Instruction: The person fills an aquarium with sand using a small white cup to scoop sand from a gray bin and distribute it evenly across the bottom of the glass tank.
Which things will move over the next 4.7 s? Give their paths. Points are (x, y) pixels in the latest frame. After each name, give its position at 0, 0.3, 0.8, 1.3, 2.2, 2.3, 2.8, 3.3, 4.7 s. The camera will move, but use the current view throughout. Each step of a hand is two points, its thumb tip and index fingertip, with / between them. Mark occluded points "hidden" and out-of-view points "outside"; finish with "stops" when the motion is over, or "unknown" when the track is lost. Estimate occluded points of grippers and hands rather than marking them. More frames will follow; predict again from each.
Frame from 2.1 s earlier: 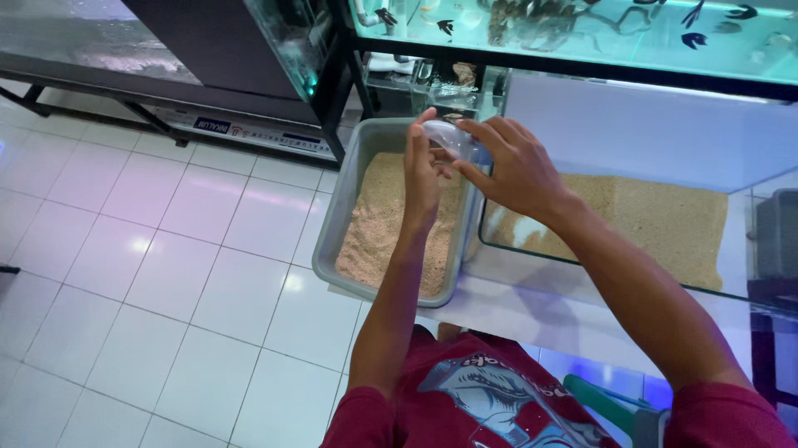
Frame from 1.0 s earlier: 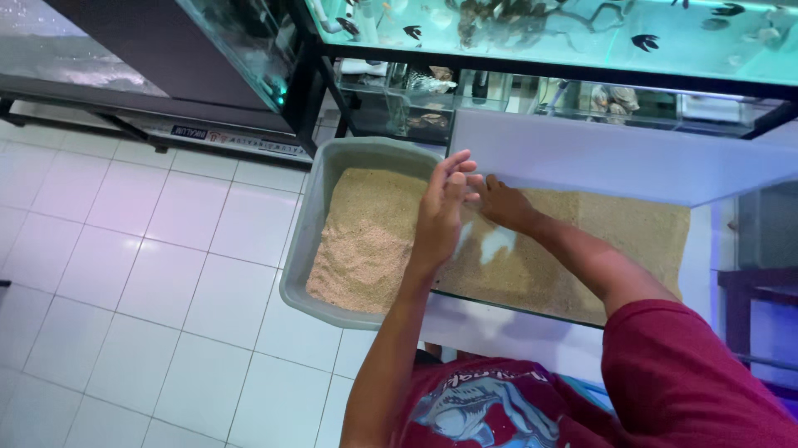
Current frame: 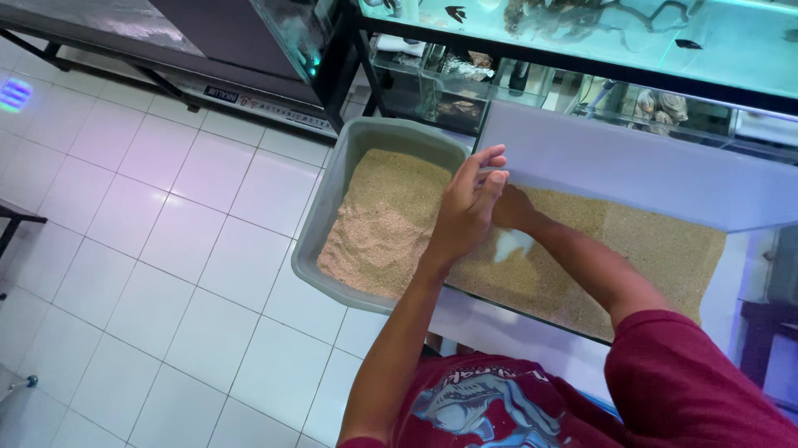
clear plastic scoop with blue handle: hidden hidden (466, 266) (479, 255) (428, 187) (398, 193) (369, 230) (370, 243) (382, 235)
left hand: (501, 178)/(503, 154) (500, 180)/(502, 154) (507, 180)/(510, 156) (502, 179)/(513, 161) (380, 159)/(422, 147) (354, 167)/(393, 153) (331, 220)/(355, 212) (343, 241)/(360, 231) (420, 229)/(422, 221)
right hand: (469, 203)/(468, 199) (453, 246)/(457, 220) (457, 284)/(444, 267) (490, 254)/(470, 239) (452, 182)/(424, 175) (420, 185)/(397, 181) (376, 231)/(373, 224) (390, 253)/(376, 239) (403, 253)/(380, 230)

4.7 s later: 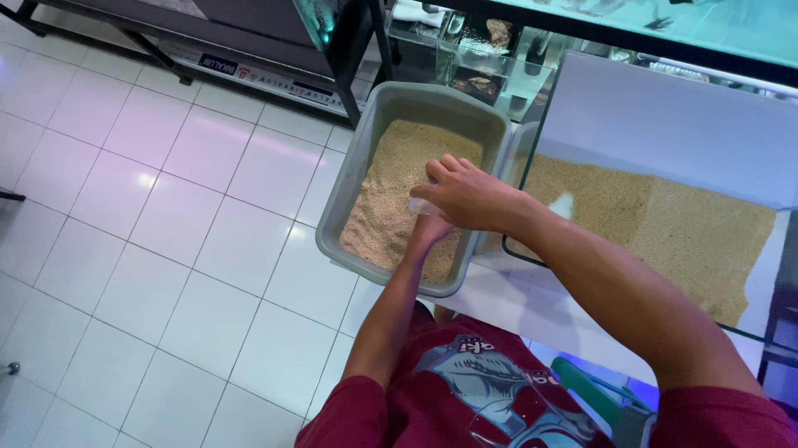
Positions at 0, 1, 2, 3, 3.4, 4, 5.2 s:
clear plastic scoop with blue handle: (424, 205) (422, 204) (442, 160) (542, 220) (502, 245) (504, 242) (487, 166)
left hand: (459, 201)/(457, 194) (460, 222)/(447, 227) (419, 168)/(432, 158) (596, 156)/(604, 158) (599, 152)/(609, 153) (599, 156)/(609, 154) (431, 138)/(469, 124)
right hand: (446, 225)/(422, 200) (441, 223)/(420, 200) (454, 187)/(443, 151) (539, 236)/(535, 206) (497, 274)/(496, 259) (509, 254)/(492, 246) (508, 150)/(491, 148)

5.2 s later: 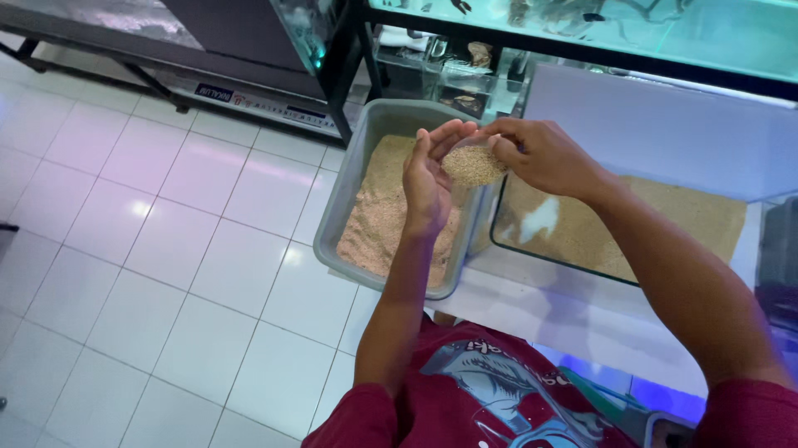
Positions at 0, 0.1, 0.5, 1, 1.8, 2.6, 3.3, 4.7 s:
clear plastic scoop with blue handle: (474, 162) (449, 166) (417, 184) (407, 172) (566, 169) (634, 203) (585, 256) (513, 152)
left hand: (421, 139)/(456, 125) (392, 143)/(426, 130) (368, 178)/(386, 171) (378, 182)/(393, 171) (567, 143)/(578, 121) (621, 233)/(622, 207) (613, 225)/(614, 204) (441, 134)/(469, 111)
right hand: (491, 145)/(476, 146) (465, 157)/(454, 151) (426, 196)/(423, 176) (425, 188)/(415, 164) (581, 163)/(556, 152) (644, 224)/(638, 198) (600, 290)/(599, 281) (547, 137)/(514, 140)

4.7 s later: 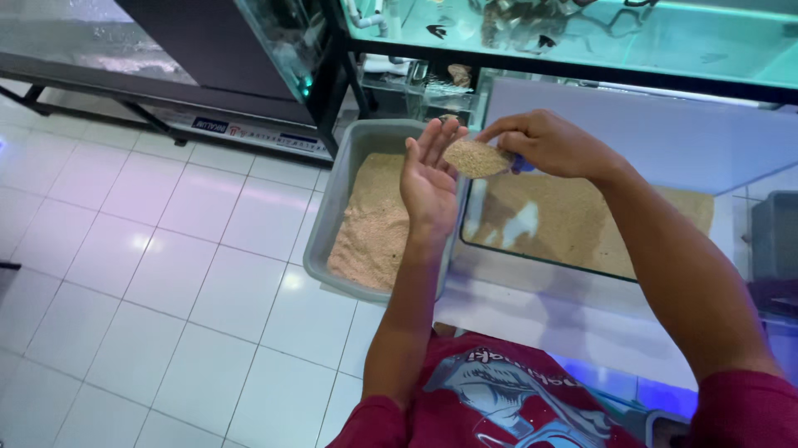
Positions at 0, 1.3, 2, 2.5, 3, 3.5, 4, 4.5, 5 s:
clear plastic scoop with blue handle: (479, 158) (403, 215) (393, 189) (421, 171) (607, 155) (587, 199) (538, 187) (565, 191) (564, 235)
left hand: (410, 145)/(436, 124) (357, 225)/(370, 219) (366, 207)/(361, 197) (390, 163)/(404, 148) (602, 164)/(596, 140) (595, 214)/(589, 189) (589, 208)/(576, 188) stops
right hand: (506, 142)/(479, 148) (399, 217)/(408, 215) (408, 205)/(394, 183) (432, 180)/(426, 162) (628, 154)/(615, 145) (600, 210)/(590, 190) (546, 198)/(536, 198) (570, 193)/(566, 191) (572, 258)/(563, 239)

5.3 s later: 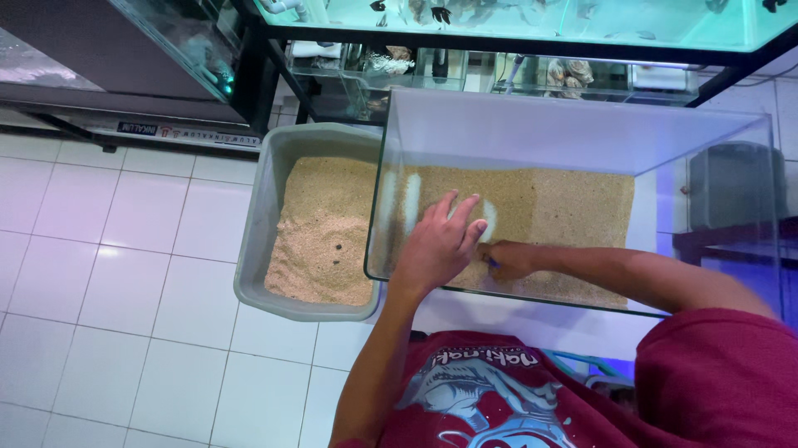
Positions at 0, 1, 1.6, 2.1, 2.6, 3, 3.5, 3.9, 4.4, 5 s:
clear plastic scoop with blue handle: (480, 255) (459, 190) (291, 216) (277, 247) (254, 215) (260, 193) (305, 195) (442, 194) (505, 203) (473, 239)
left hand: (483, 230)/(478, 205) (406, 189)/(432, 167) (227, 227)/(263, 198) (222, 272)/(244, 256) (213, 280)/(233, 265) (227, 260)/(243, 245) (261, 216)/(275, 191) (396, 185)/(410, 158) (450, 220)/(447, 190) (448, 215)/(441, 185)
right hand: (491, 286)/(478, 267) (478, 178)/(466, 182) (297, 203)/(294, 207) (277, 248)/(297, 240) (257, 229)/(269, 210) (261, 183)/(262, 167) (301, 188)/(317, 184) (453, 173)/(455, 185) (513, 217)/(503, 195) (487, 248)/(473, 234)

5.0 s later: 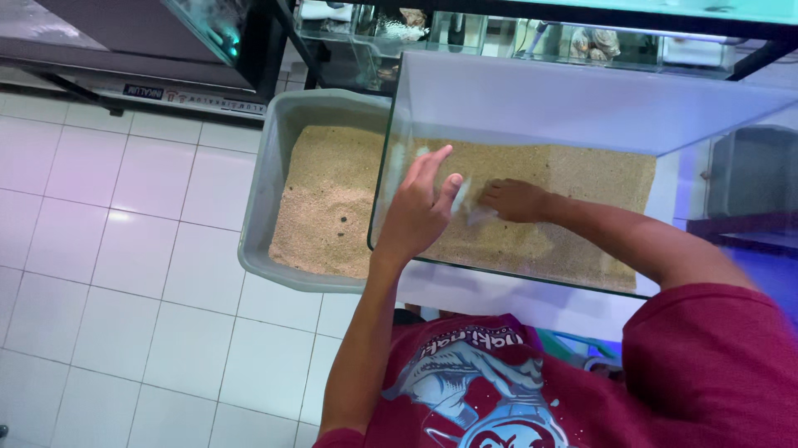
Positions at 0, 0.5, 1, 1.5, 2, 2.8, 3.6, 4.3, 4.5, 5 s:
clear plastic scoop with blue handle: (481, 213) (498, 247) (493, 228) (455, 167) (304, 176) (310, 193) (299, 171) (287, 158) (321, 150) (491, 175)
left hand: (458, 184)/(451, 152) (461, 181)/(456, 149) (453, 179)/(450, 151) (393, 154)/(425, 137) (252, 162)/(288, 140) (261, 218)/(286, 207) (285, 208)/(291, 195) (273, 177)/(270, 156) (282, 162)/(292, 135) (460, 177)/(468, 160)
right hand: (496, 223)/(482, 208) (510, 266)/(506, 257) (508, 228)/(506, 231) (477, 165)/(471, 173) (317, 170)/(316, 177) (311, 198)/(327, 190) (317, 189)/(303, 170) (290, 174)/(289, 145) (325, 142)/(328, 143) (501, 181)/(495, 167)

